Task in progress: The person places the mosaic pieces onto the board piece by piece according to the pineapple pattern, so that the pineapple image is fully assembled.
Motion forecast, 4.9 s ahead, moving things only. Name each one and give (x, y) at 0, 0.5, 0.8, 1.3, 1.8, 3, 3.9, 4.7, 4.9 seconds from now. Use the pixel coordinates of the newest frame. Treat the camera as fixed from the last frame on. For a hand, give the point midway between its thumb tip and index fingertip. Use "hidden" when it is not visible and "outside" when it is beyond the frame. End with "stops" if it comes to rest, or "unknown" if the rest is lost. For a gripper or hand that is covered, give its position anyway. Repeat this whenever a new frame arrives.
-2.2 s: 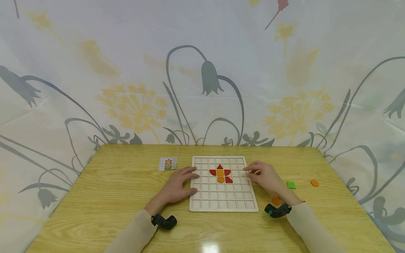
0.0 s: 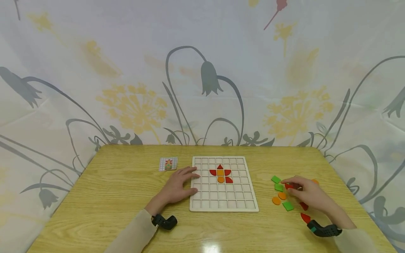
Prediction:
red quarter-circle tile: (290, 186) (253, 179) (232, 175) (218, 175) (213, 180) stops
right hand: (284, 186) (252, 178) (231, 176) (218, 176) (215, 177) (252, 167) (289, 181) stops

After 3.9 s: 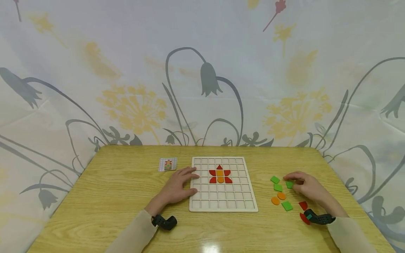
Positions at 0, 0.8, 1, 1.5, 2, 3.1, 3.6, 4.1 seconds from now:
green square tile: (290, 185) (289, 183) (289, 181) (267, 180) (232, 187) (221, 188) stops
right hand: (288, 181) (288, 182) (288, 180) (266, 179) (234, 187) (223, 188) (223, 188) (234, 179)

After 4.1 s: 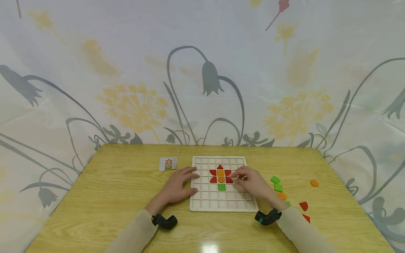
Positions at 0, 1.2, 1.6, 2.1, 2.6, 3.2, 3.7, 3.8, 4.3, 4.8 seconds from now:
orange round tile: (315, 183) (315, 184) (315, 184) (311, 183) (284, 184) (245, 188) (233, 189) stops
right hand: (234, 179) (314, 181) (312, 182) (308, 181) (281, 183) (245, 188) (232, 189) stops

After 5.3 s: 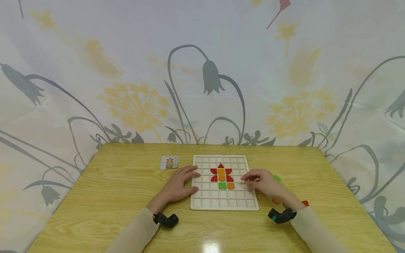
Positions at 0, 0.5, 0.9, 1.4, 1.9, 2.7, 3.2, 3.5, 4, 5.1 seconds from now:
orange round tile: (283, 195) (283, 195) (283, 195) (282, 195) (284, 195) (284, 193) (281, 183) (267, 178) (237, 183) (217, 186)
right hand: (246, 181) (278, 185) (281, 192) (281, 194) (283, 195) (283, 192) (278, 181) (266, 178) (238, 183) (218, 187)

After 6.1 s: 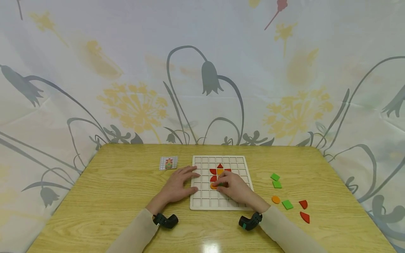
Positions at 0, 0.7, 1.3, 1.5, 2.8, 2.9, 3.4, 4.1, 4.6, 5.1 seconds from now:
orange round tile: (276, 200) (276, 200) (276, 200) (276, 200) (276, 199) (275, 197) (261, 190) (226, 193) (223, 194) (223, 194)
right hand: (216, 187) (228, 183) (268, 188) (273, 193) (275, 197) (274, 195) (261, 188) (227, 193) stops

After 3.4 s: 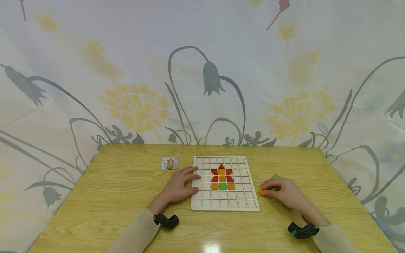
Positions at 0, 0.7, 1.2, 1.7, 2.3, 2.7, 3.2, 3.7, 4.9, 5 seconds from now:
orange round tile: (263, 191) (227, 193) (224, 195) stops
green square tile: (277, 176) (277, 176) (277, 176) (277, 176) (277, 176) (277, 176) (274, 176) (273, 176) (258, 178) (258, 178)
right hand: (263, 189) (229, 193) (225, 195) (227, 194) (261, 176) (278, 175) (275, 176) (275, 177) (275, 181) (275, 182)

